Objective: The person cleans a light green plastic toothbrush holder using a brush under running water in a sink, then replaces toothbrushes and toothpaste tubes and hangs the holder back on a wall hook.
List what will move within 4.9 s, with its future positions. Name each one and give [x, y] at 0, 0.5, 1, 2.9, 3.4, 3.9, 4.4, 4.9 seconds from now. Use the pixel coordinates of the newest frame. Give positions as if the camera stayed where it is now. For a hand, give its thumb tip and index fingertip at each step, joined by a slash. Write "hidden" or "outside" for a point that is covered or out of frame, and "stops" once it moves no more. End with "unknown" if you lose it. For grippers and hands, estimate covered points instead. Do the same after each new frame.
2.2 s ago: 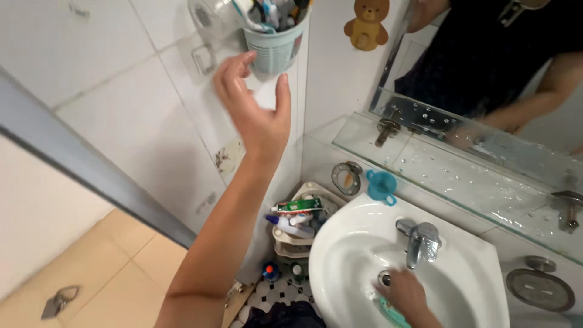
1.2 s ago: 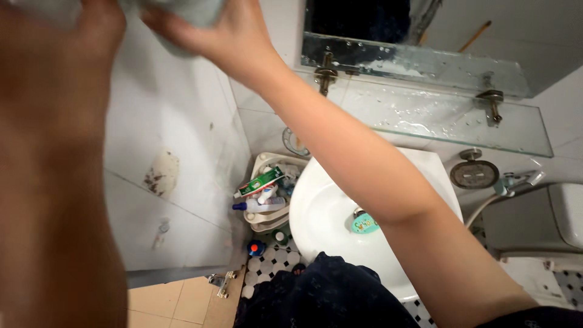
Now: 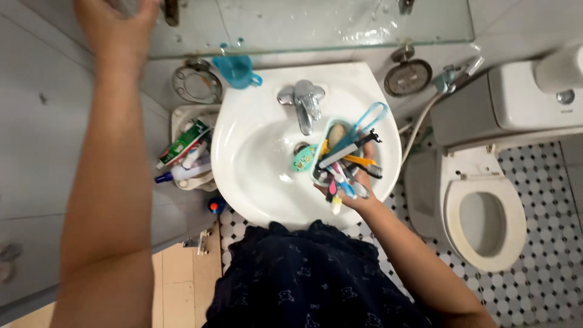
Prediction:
light green slotted toothbrush holder: [339, 153] [344, 155] [338, 181] [339, 163] [343, 171] [334, 168] [335, 180] [337, 180]
pink and clear bottle: [123, 5] hidden hidden hidden hidden [152, 9] stops
bunch of toothbrushes: [349, 164] [355, 168] [338, 172] hidden hidden [267, 18] stops
small beige oval sponge: [337, 135] [342, 139] hidden [341, 157] hidden hidden hidden hidden
right hand: [317, 188]/[359, 139] [322, 191]/[363, 143] [322, 207]/[329, 162] [319, 193]/[357, 144] [318, 187]/[354, 142] [329, 195]/[344, 147] [326, 200]/[337, 151] [326, 201]/[338, 151]

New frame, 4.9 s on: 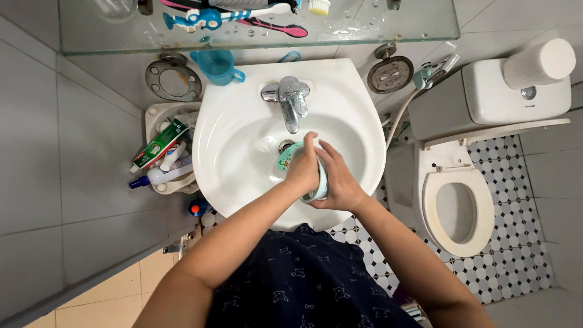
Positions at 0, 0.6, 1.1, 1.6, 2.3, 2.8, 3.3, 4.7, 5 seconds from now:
light green slotted toothbrush holder: [318, 179] [320, 175] [326, 157] [316, 169] [263, 152] [251, 161] [282, 145] [285, 170] [275, 162]
teal scrub brush: [289, 157] [289, 157] [289, 157] [289, 157] [289, 157] [289, 157] [317, 159] [287, 136] [284, 138]
chrome faucet lever: [294, 95] [294, 95] [294, 95] [282, 92] [271, 89] [289, 91] stops
right hand: [309, 200]/[317, 149] [320, 197]/[317, 150] [319, 180]/[340, 136] [318, 146]/[322, 152] [287, 102]/[272, 81] [289, 136]/[282, 134] [316, 171]/[325, 156] [282, 146]/[288, 137] [282, 150]/[288, 139]

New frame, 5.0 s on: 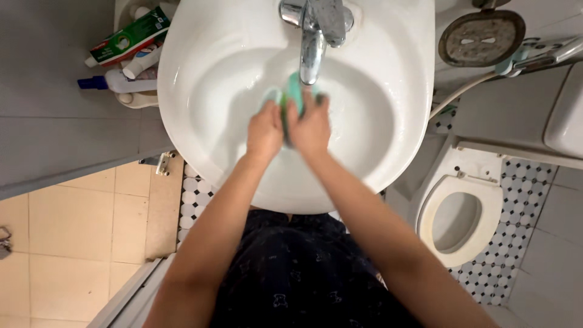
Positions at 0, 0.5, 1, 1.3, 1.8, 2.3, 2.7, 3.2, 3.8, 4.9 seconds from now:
light green slotted toothbrush holder: [277, 109] [282, 108] [288, 94] [281, 99] [285, 96] [295, 113] [294, 113] [283, 97] [300, 121] [293, 118]
teal scrub brush: [296, 97] [307, 86] [307, 119] [312, 107] [322, 99] [339, 89] [335, 88] [319, 106] [325, 91] [326, 89]
left hand: [275, 107]/[275, 113] [281, 104]/[280, 110] [275, 87]/[277, 94] [275, 104]/[277, 112] [277, 91]/[280, 96] [289, 98]/[288, 106] [284, 97]/[283, 98] [284, 91]/[284, 95] [297, 103]/[293, 110] [289, 107]/[286, 106]
right hand: [291, 99]/[304, 83] [290, 94]/[308, 74] [288, 125]/[305, 96] [287, 122]/[304, 95] [298, 107]/[316, 79] [311, 101]/[331, 75] [308, 97]/[326, 71] [296, 116]/[313, 88] [313, 92]/[329, 70] [317, 86]/[328, 69]

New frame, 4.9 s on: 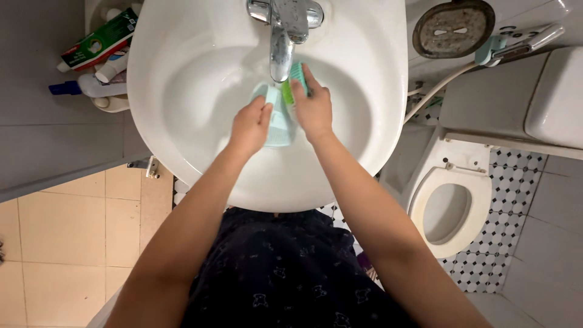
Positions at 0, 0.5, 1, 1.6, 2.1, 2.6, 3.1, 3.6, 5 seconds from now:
light green slotted toothbrush holder: [274, 117] [263, 118] [261, 94] [268, 94] [273, 103] [258, 103] [268, 106] [258, 91] [290, 131]
teal scrub brush: [295, 86] [284, 106] [287, 93] [300, 78] [291, 94] [281, 105] [291, 83] [286, 93] [295, 85]
left hand: [270, 106]/[267, 106] [251, 79]/[262, 92] [265, 85]/[271, 95] [274, 86]/[283, 85] [249, 86]/[276, 90] [236, 94]/[266, 96] [251, 101]/[273, 102] [263, 99]/[270, 90] [281, 106]/[277, 117]
right hand: [295, 83]/[306, 66] [285, 114]/[299, 88] [283, 95]/[300, 68] [290, 86]/[310, 60] [276, 108]/[291, 77] [270, 112]/[286, 83] [283, 89]/[302, 65] [273, 105]/[290, 77] [289, 92]/[299, 64]

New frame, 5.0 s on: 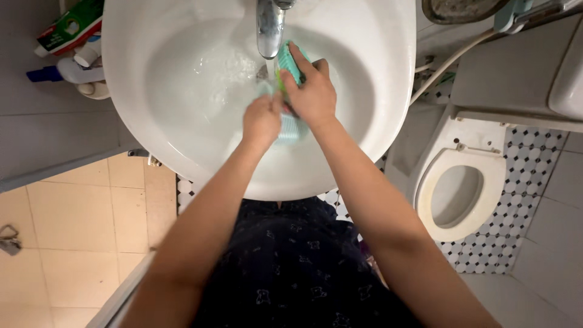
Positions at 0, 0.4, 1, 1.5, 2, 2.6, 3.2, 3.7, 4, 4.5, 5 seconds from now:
light green slotted toothbrush holder: [286, 118] [260, 88] [261, 98] [239, 82] [284, 128] [263, 101] [245, 102] [264, 110] [263, 121] [268, 122] [260, 100]
teal scrub brush: [288, 68] [285, 68] [277, 88] [268, 92] [282, 62] [284, 79] [265, 93] [281, 81] [282, 93] [287, 70] [288, 82]
left hand: [275, 93]/[272, 104] [256, 77]/[260, 95] [261, 81]/[259, 99] [239, 66]/[261, 75] [281, 110]/[279, 103] [268, 105]/[269, 95] [247, 97]/[246, 100] [257, 100]/[258, 104] [250, 98]/[252, 103] [266, 106]/[270, 100] [265, 91]/[257, 105]
right hand: [281, 77]/[291, 45] [273, 84]/[290, 53] [277, 92]/[286, 62] [268, 99]/[279, 71] [279, 61]/[293, 38] [284, 79]/[296, 55] [267, 98]/[275, 73] [277, 85]/[292, 61] [284, 92]/[291, 73] [287, 69]/[297, 45] [290, 72]/[294, 60]

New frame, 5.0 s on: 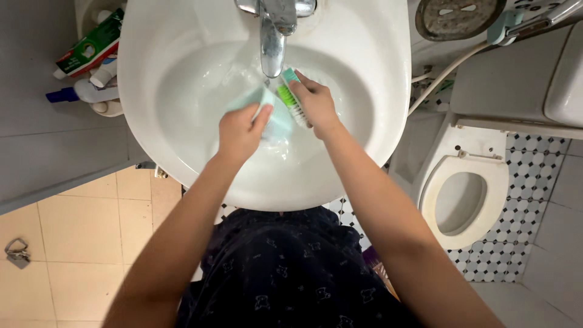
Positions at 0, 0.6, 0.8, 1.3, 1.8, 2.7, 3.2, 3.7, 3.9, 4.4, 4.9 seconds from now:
light green slotted toothbrush holder: [266, 114] [240, 83] [246, 94] [263, 88] [266, 84] [261, 92] [247, 84] [255, 98] [248, 90] [255, 98] [260, 108]
teal scrub brush: [292, 96] [271, 128] [272, 132] [274, 133] [300, 110] [304, 78] [283, 104] [289, 91] [281, 103] [304, 113] [296, 101]
left hand: [271, 106]/[263, 119] [231, 90]/[228, 74] [211, 84]/[224, 81] [255, 96]/[254, 89] [255, 91]/[265, 90] [279, 105]/[286, 102] [263, 101]/[270, 95] [260, 105]/[274, 106] [257, 104]/[269, 102] [247, 92]/[245, 90] [262, 105]/[257, 103]
right hand: [294, 86]/[299, 75] [263, 124]/[284, 93] [262, 126]/[280, 90] [264, 122]/[278, 106] [291, 119]/[315, 88] [293, 84]/[317, 55] [279, 112]/[300, 87] [289, 91]/[311, 74] [276, 108]/[301, 84] [307, 112]/[316, 87] [297, 101]/[315, 74]

